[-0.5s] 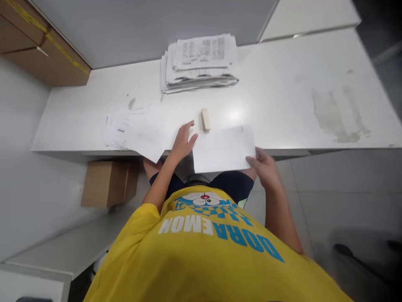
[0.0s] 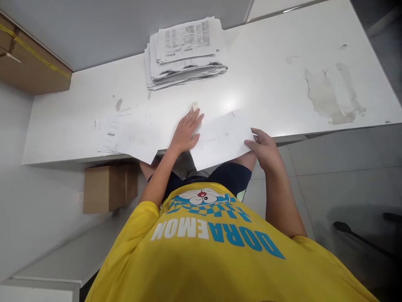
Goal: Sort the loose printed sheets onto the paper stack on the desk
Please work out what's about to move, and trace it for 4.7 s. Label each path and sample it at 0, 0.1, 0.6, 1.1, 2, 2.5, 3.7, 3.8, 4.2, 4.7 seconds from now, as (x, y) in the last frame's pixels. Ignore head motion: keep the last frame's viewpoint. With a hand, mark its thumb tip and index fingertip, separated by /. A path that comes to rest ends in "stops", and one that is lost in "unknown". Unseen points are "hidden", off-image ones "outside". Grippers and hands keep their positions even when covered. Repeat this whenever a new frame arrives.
thin set of white paper sheets: (221, 139) (221, 140) (219, 141) (222, 135) (224, 125) (199, 42) (178, 62) stops
mostly blank white sheet: (142, 138) (142, 138) (142, 138) (142, 138) (142, 138) (142, 138) (156, 133) (158, 133) (165, 138) (161, 137)
left hand: (201, 134)/(204, 117) (196, 131)/(198, 114) (191, 127)/(194, 124) (191, 127)/(193, 118) (199, 134)/(203, 120) (199, 132)/(195, 113) (153, 173)/(153, 165) (148, 164)/(144, 156) (145, 161)/(145, 156) (134, 157)/(135, 153)
right hand: (244, 141)/(246, 132) (244, 142)/(246, 132) (243, 143)/(243, 133) (244, 140)/(247, 130) (249, 126)/(252, 116) (222, 49)/(223, 40) (161, 151)/(159, 146) (162, 148)/(162, 148) (169, 160)/(167, 150) (170, 156)/(165, 147)

